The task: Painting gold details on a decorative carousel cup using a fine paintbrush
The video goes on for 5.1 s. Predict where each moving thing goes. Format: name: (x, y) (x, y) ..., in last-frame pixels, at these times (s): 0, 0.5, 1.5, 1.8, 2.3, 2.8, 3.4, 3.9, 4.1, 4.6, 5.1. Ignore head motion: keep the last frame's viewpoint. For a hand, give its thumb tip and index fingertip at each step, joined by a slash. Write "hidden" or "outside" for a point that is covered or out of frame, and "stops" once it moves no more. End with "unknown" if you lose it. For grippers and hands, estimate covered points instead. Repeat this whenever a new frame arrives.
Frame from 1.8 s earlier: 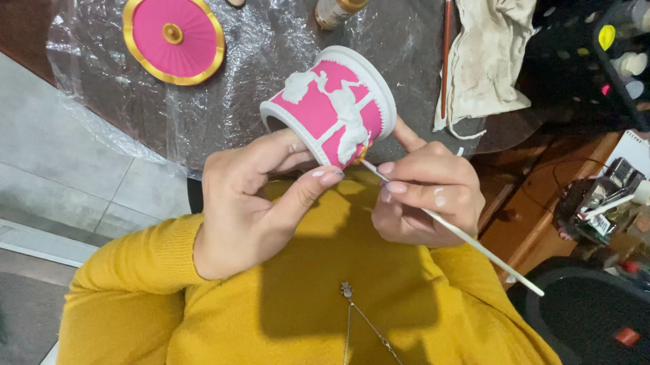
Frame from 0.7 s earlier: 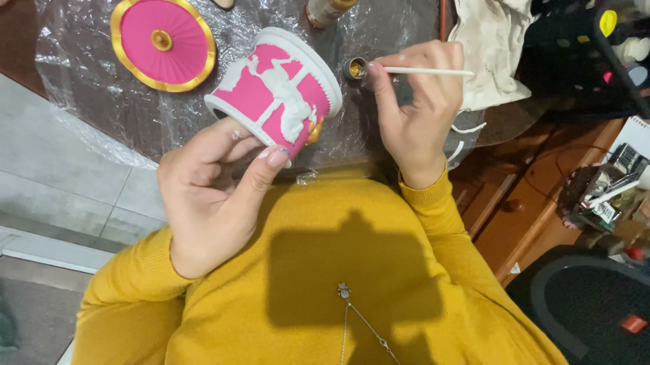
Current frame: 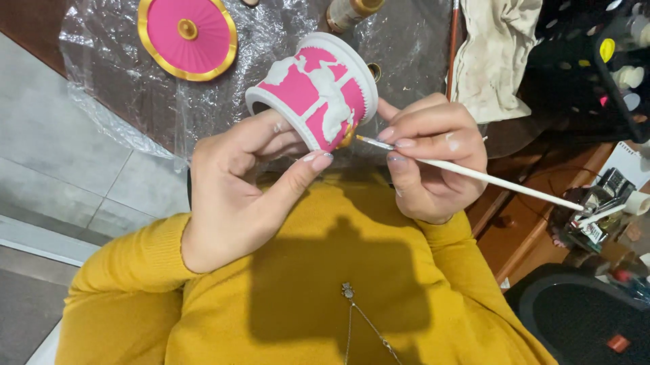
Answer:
pink and white carousel cup: (316, 93) (317, 93) (318, 93) (317, 93) (316, 94) (318, 94) (322, 94) (327, 100) (328, 99) (333, 95) (336, 96)
white-handled fine paintbrush: (468, 172) (455, 173) (448, 181) (450, 178) (448, 183) (444, 187) (454, 187) (446, 190) (446, 190) (456, 186) (456, 179)
left hand: (329, 155)/(322, 132) (331, 157)/(322, 127) (332, 158)/(325, 132) (334, 160)/(325, 133) (330, 160)/(322, 134) (331, 160)/(322, 129) (330, 157)/(327, 131) (326, 152)/(328, 127) (326, 151)/(329, 114) stops
right hand: (399, 152)/(401, 149) (393, 149)/(396, 146) (386, 155)/(390, 154) (389, 150)/(392, 150) (385, 155)/(388, 154) (384, 157)/(388, 156) (393, 160)/(398, 159) (386, 159)/(392, 159) (386, 159)/(392, 160) (397, 158)/(404, 156) (396, 149)/(404, 147)

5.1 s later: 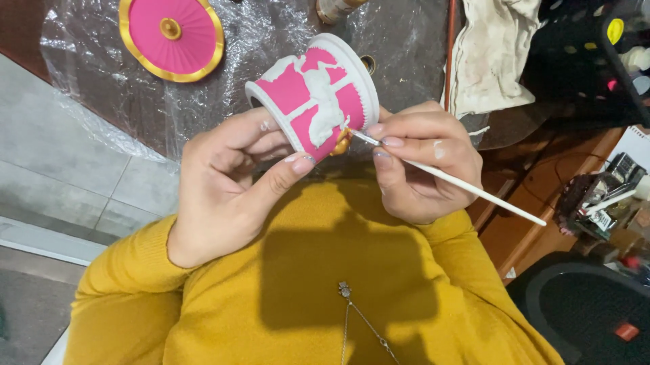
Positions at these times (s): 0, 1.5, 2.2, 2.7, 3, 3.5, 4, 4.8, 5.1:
pink and white carousel cup: (316, 97) (337, 166) (333, 165) (338, 181) (332, 189) (329, 191) stops
white-handled fine paintbrush: (445, 176) (537, 94) (428, 80) (532, 138) (514, 130) (501, 148) (497, 147) stops
left hand: (311, 159)/(315, 119) (327, 201)/(315, 119) (328, 199)/(309, 119) (337, 227)/(334, 131) (340, 241)/(342, 140) (323, 238)/(341, 144) (326, 243)/(340, 150) (322, 240)/(340, 148) (323, 238)/(338, 145)
right hand: (382, 148)/(390, 145) (474, 83)/(444, 79) (388, 76)/(384, 78) (471, 163)/(449, 154) (428, 174)/(423, 166) (411, 182)/(407, 176) (405, 180)/(402, 175) stops

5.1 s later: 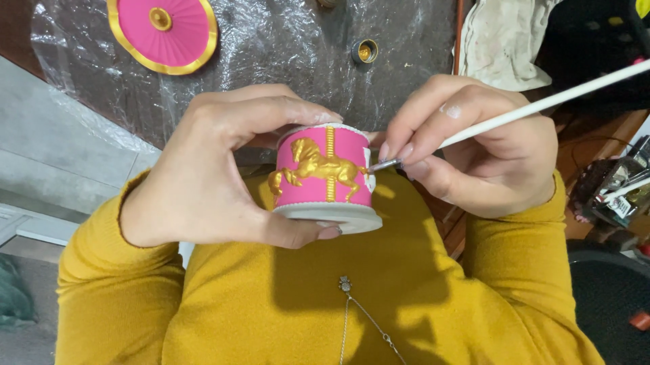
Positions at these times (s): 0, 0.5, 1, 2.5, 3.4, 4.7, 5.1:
white-handled fine paintbrush: (510, 117) (511, 117) (512, 132) (510, 131) (514, 123) (515, 132) (527, 141)
left hand: (321, 226)/(335, 125) (330, 233)/(338, 125) (337, 233)/(349, 132) (342, 234)/(346, 130) (332, 228)/(343, 120) (335, 227)/(345, 123) (313, 234)/(343, 120)
right hand: (407, 162)/(404, 156) (415, 164)/(409, 156) (410, 171)/(405, 168) (405, 172)/(405, 169) (408, 167)/(406, 161) (409, 169)/(410, 166) (441, 175)/(435, 171)

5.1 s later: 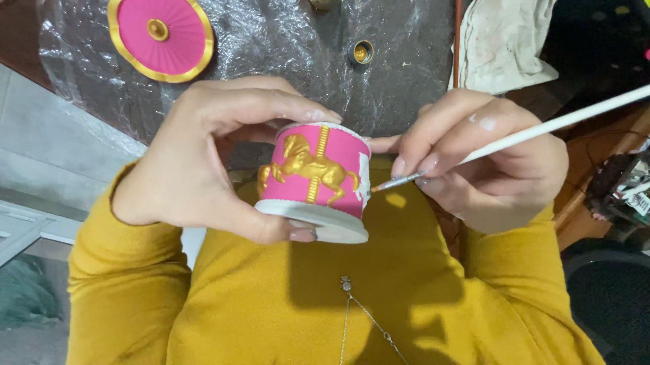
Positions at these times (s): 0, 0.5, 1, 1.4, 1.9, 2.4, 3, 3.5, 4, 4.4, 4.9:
white-handled fine paintbrush: (514, 139) (505, 136) (498, 138) (498, 142) (502, 152) (500, 216) (497, 217) (499, 218) (502, 210) (498, 181) (499, 186)
left hand: (308, 235)/(333, 124) (292, 213)/(324, 118) (290, 218)/(327, 120) (290, 215)/(324, 118) (288, 220)/(323, 118) (298, 229)/(317, 115) (296, 233)/(315, 116) (298, 234)/(318, 118) stops
right hand: (431, 175)/(425, 171) (416, 173)/(408, 164) (409, 178)/(401, 163) (411, 180)/(403, 164) (424, 176)/(420, 166) (407, 200)/(413, 201) (404, 203)/(411, 201) (404, 199)/(411, 201) (419, 203)/(428, 198) (414, 191)/(419, 179) (426, 189)/(420, 181)

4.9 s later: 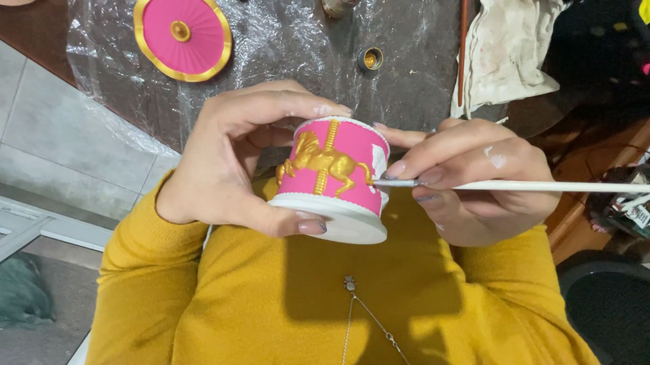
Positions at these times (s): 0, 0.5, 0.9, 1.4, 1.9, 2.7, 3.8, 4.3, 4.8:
pink and white carousel cup: (332, 179) (333, 180) (332, 179) (330, 181) (330, 184) (330, 184) (334, 182) (343, 130) (315, 135)
white-handled fine paintbrush: (512, 186) (511, 186) (512, 188) (512, 185) (510, 201) (510, 202) (516, 192) (606, 190) (499, 242)
left hand: (319, 229)/(337, 116) (319, 230)/(340, 116) (320, 229)/(338, 117) (316, 231)/(338, 116) (320, 243)/(339, 124) (320, 242)/(339, 124) (334, 239)/(343, 125) (349, 192)/(310, 136) (312, 194)/(328, 199)
right hand: (439, 188)/(434, 181) (436, 193)/(434, 181) (419, 179)/(427, 180) (417, 180)/(433, 180) (422, 194)/(430, 189) (427, 209)/(425, 201) (419, 189)/(430, 185) (567, 184)/(580, 172) (430, 205)/(444, 207)

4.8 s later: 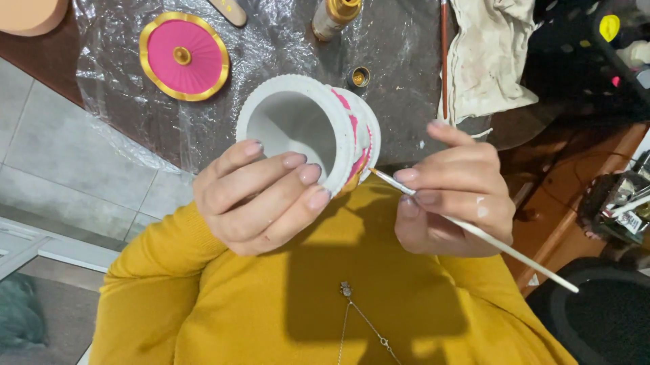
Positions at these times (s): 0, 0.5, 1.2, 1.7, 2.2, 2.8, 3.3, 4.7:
white-handled fine paintbrush: (473, 229) (457, 245) (458, 245) (461, 246) (458, 247) (461, 249) (460, 255) (465, 250)
left hand: (305, 190)/(319, 193) (314, 207)/(326, 207) (324, 206)/(326, 203) (325, 206)/(324, 201) (326, 208)/(324, 198) (333, 209)/(327, 199) (332, 213)/(336, 212) (338, 215)/(340, 214)
right hand: (412, 198)/(424, 199) (407, 211)/(408, 217) (406, 211)/(408, 218) (408, 212)/(408, 218) (399, 215)/(403, 219) (400, 214)/(400, 221) (395, 218)/(393, 224) (406, 213)/(402, 218)

